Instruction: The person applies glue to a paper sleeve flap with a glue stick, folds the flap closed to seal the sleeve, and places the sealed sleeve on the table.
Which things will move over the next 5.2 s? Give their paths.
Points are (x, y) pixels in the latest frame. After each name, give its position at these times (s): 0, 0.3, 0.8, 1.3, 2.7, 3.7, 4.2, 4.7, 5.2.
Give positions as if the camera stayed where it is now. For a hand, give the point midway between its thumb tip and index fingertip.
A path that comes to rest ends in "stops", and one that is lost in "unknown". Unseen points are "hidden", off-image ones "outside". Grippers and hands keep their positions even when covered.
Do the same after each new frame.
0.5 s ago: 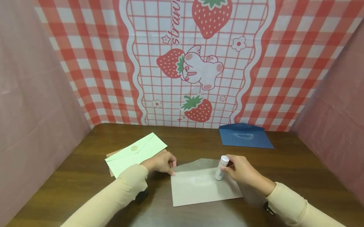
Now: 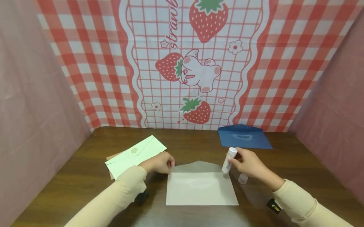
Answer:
gray-beige envelope: (201, 186) (198, 186) (200, 193) (200, 195) (200, 195) (193, 189) (158, 154) (145, 157) (143, 155)
white glue stick: (229, 160) (225, 153) (211, 160) (206, 178) (211, 179) (236, 174) (236, 175) (238, 176) (241, 174)
left hand: (174, 170) (181, 165) (190, 176) (194, 184) (191, 185) (176, 183) (145, 154) (129, 159) (181, 142)
right hand: (232, 159) (226, 150) (209, 155) (202, 174) (206, 175) (230, 169) (230, 169) (232, 170) (236, 168)

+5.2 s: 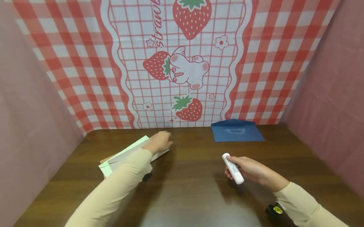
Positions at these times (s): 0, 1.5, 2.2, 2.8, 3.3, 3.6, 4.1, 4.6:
blue envelope: (237, 132) (206, 146) (202, 153) (192, 172) (191, 175) (191, 176) (188, 173) (188, 174)
white glue stick: (233, 168) (242, 162) (246, 162) (240, 166) (205, 165) (182, 163) (169, 160) (167, 159)
left hand: (174, 141) (190, 165) (196, 170) (182, 191) (168, 166) (168, 165) (166, 162) (167, 162)
right hand: (228, 162) (238, 155) (242, 155) (236, 159) (205, 159) (184, 159) (171, 156) (168, 156)

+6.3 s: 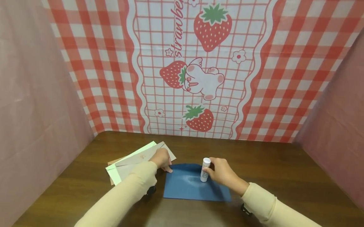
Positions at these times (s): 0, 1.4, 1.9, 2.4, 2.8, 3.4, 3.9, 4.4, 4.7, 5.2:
white glue stick: (205, 170) (190, 168) (178, 168) (185, 170) (200, 171) (216, 171) (183, 166) (182, 167) (186, 168) (203, 169)
right hand: (207, 168) (191, 166) (180, 165) (188, 167) (203, 168) (218, 169) (185, 164) (184, 166) (189, 166) (206, 167)

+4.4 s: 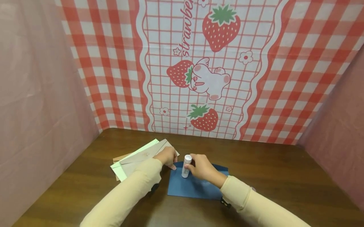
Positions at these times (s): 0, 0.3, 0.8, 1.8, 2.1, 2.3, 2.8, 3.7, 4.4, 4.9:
white glue stick: (187, 166) (191, 166) (208, 168) (220, 156) (215, 152) (208, 157) (207, 166) (210, 171) (215, 169) (213, 165)
left hand: (179, 166) (179, 166) (179, 166) (184, 161) (198, 161) (199, 169) (198, 173) (197, 178) (190, 175) (198, 162)
right hand: (189, 165) (194, 164) (211, 166) (223, 153) (215, 146) (208, 151) (205, 163) (205, 168) (212, 166) (215, 159)

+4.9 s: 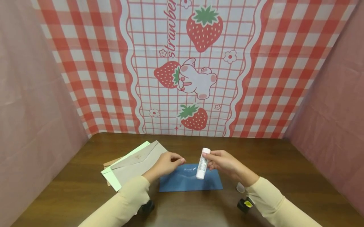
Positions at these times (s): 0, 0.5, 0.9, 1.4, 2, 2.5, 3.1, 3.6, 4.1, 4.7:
white glue stick: (203, 163) (195, 168) (191, 173) (193, 175) (192, 174) (191, 174) (193, 163) (191, 161) (188, 164) (183, 167)
left hand: (188, 161) (199, 170) (194, 175) (195, 178) (194, 176) (194, 176) (195, 159) (198, 160) (195, 165) (189, 169)
right hand: (204, 157) (201, 165) (205, 170) (204, 171) (204, 171) (204, 172) (204, 168) (197, 171) (205, 176) (243, 182)

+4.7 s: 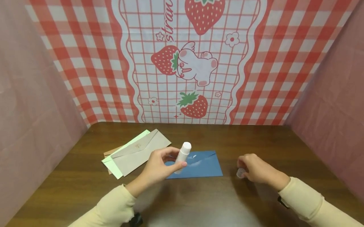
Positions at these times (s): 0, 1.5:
clear glue stick cap: (241, 173) (196, 155)
left hand: (189, 159) (192, 166)
right hand: (243, 170) (200, 155)

